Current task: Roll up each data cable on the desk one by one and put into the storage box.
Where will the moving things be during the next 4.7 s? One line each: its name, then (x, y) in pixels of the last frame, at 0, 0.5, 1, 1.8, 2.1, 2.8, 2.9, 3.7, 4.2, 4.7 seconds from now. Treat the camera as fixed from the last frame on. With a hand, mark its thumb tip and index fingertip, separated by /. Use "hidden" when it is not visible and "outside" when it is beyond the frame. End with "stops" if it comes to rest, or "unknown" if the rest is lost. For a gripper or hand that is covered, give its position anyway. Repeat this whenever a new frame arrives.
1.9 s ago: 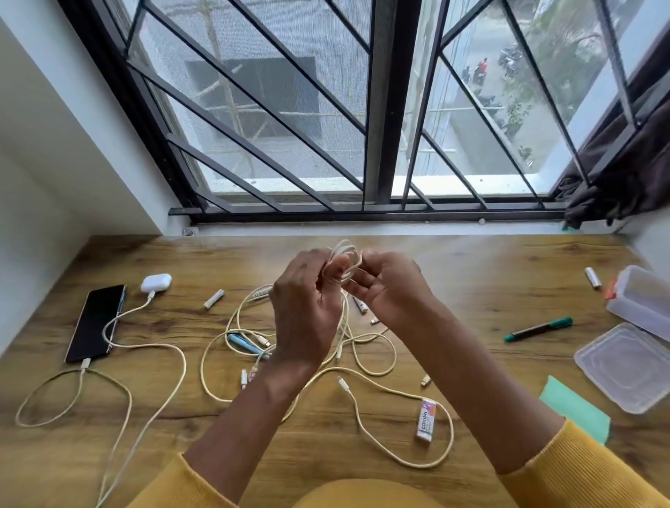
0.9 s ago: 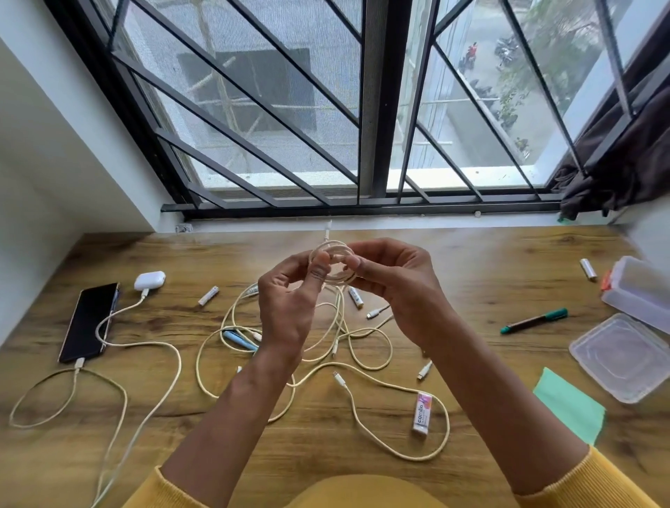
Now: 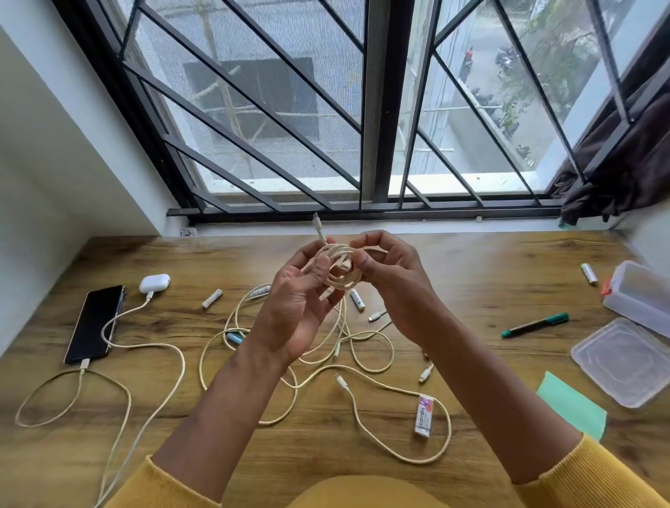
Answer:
white data cable: (339, 266) (337, 270) (342, 281) (326, 271) (329, 280) (335, 278) (336, 280) (330, 285) (330, 275) (354, 288)
left hand: (332, 261)/(335, 242) (328, 267)/(328, 242) (328, 271)/(337, 262) (328, 273)/(322, 250) (332, 274)/(323, 260) (332, 271)/(329, 259) (330, 273)/(329, 262) (334, 285)/(327, 271) (332, 271)/(327, 256) (340, 286)/(340, 262)
right hand: (355, 257)/(352, 248) (353, 258)/(346, 256) (349, 263)/(338, 261) (335, 268)/(335, 258) (334, 271)/(332, 267) (342, 292)/(340, 271) (341, 290)/(339, 271) (339, 287)/(337, 275) (334, 272)/(340, 265) (360, 280)/(362, 271)

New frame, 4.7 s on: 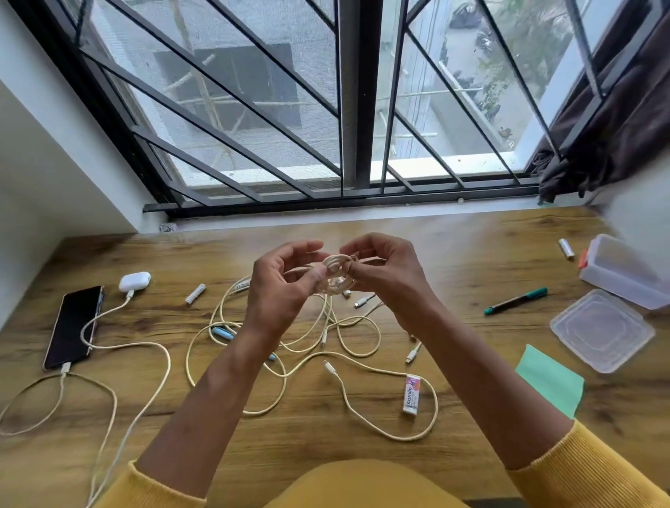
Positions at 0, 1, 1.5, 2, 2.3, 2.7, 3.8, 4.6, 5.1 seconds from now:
white data cable: (336, 273) (554, 283) (635, 253) (622, 259) (622, 259) (625, 254) (415, 266) (404, 272) (404, 272)
clear plastic storage box: (625, 271) (625, 271) (625, 271) (625, 271) (625, 269) (629, 264) (427, 263) (434, 265) (434, 265)
left hand: (322, 273)/(320, 248) (533, 288)/(538, 271) (602, 266)/(612, 246) (595, 255)/(599, 243) (593, 257)/(595, 244) (604, 250)/(603, 237) (399, 280)/(393, 262) (312, 336)/(321, 322) (276, 330)/(287, 317)
right hand: (341, 266)/(343, 256) (573, 287)/(572, 283) (650, 259)/(657, 255) (649, 260)/(636, 254) outside outside (468, 276)/(456, 264) (363, 328)/(358, 316) (324, 370)/(333, 370)

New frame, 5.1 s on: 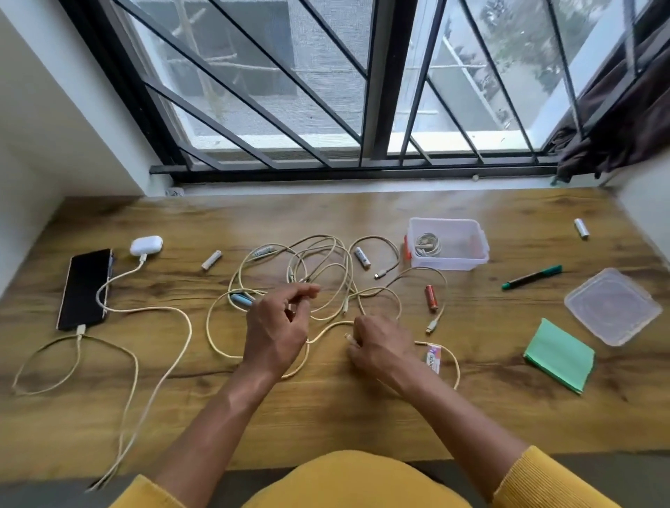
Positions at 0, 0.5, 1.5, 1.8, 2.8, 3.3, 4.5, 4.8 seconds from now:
cream data cable: (335, 325) (391, 317) (389, 236) (392, 215) (397, 192) (424, 208) (365, 220) (397, 196)
left hand: (306, 296)/(318, 284) (427, 332)/(431, 309) (377, 188)/(361, 225) (383, 196)/(385, 225) (372, 163)/(386, 187) (404, 221)/(392, 263) (334, 154)/(336, 184) (364, 144)/(363, 181)
right hand: (349, 338)/(357, 338) (393, 243)/(384, 246) (408, 251)/(399, 281) (401, 218)/(382, 230) (412, 195)/(379, 205) (433, 167)/(391, 152) (365, 252)/(347, 281) (392, 210)/(362, 227)

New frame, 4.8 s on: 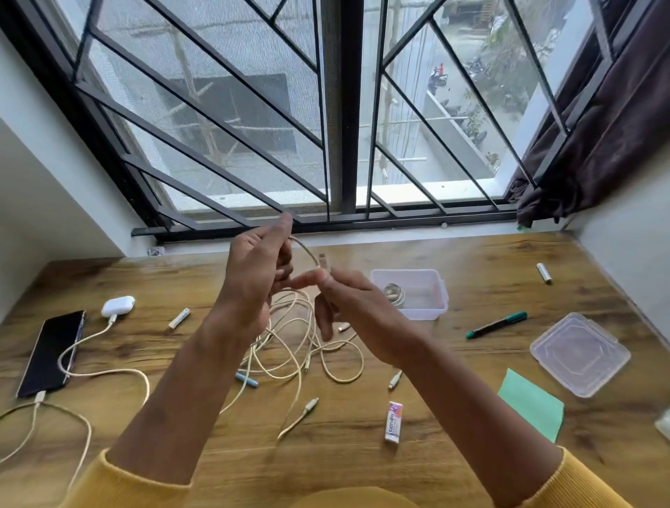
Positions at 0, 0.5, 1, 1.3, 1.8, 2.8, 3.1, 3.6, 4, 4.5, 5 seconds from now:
cream data cable: (312, 264) (339, 253) (304, 297) (331, 252) (327, 271) (332, 273) (316, 297) (330, 286) (328, 295) (324, 299) (317, 292)
left hand: (289, 216)/(286, 250) (323, 281)/(341, 311) (308, 247)/(289, 294) (309, 249)/(313, 263) (310, 260)/(302, 301) (336, 300)/(324, 320) (312, 276)/(310, 282) (312, 268)/(319, 268) (311, 283)/(322, 260) (312, 275)/(313, 279) (295, 276)/(298, 271)
right hand: (318, 273)/(296, 289) (354, 224)/(312, 226) (310, 301)/(303, 332) (339, 251)/(320, 256) (337, 246)/(308, 279) (338, 257)/(318, 284) (316, 303)/(315, 330) (326, 271)/(308, 292) (321, 282)/(318, 313) (321, 287)/(305, 312) (321, 269)/(308, 299)

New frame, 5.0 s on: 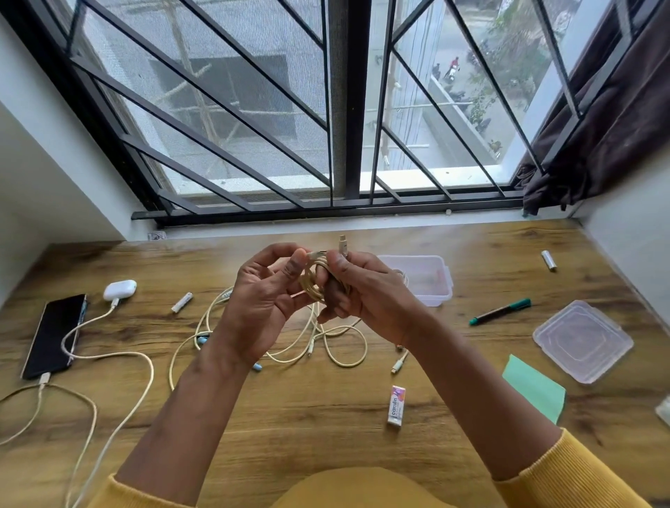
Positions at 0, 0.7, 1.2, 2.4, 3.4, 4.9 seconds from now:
cream data cable: (323, 275) (324, 294) (322, 277) (302, 261) (330, 260) (326, 255)
left hand: (301, 259)/(305, 254) (318, 289)/(323, 262) (312, 268)/(318, 260) (290, 253)/(283, 249) (319, 245)/(313, 240) (301, 248)/(301, 228)
right hand: (328, 252)/(314, 283) (324, 265)/(328, 294) (334, 244)/(320, 259) (340, 253)/(333, 249) (343, 256)/(356, 240) (345, 244)/(347, 236)

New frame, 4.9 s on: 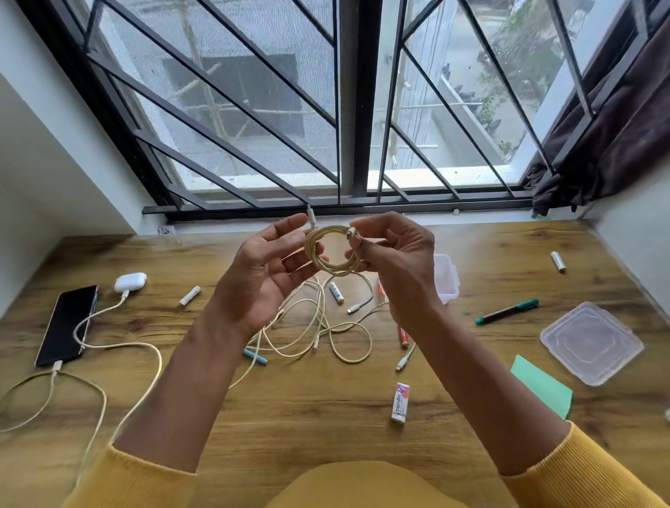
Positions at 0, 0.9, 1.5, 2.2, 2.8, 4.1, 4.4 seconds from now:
cream data cable: (333, 249) (328, 249) (322, 254) (313, 254) (338, 253) (322, 257) (321, 258)
left hand: (309, 242)/(308, 223) (312, 257)/(329, 242) (311, 247)/(319, 241) (287, 236)/(285, 231) (326, 257)/(313, 233) (319, 246)/(312, 231) (317, 240)/(309, 235)
right hand: (353, 239)/(354, 231) (345, 242)/(345, 223) (342, 252)/(333, 228) (334, 255)/(328, 231) (358, 241)/(356, 208) (344, 240)/(335, 234) (334, 243)/(328, 238)

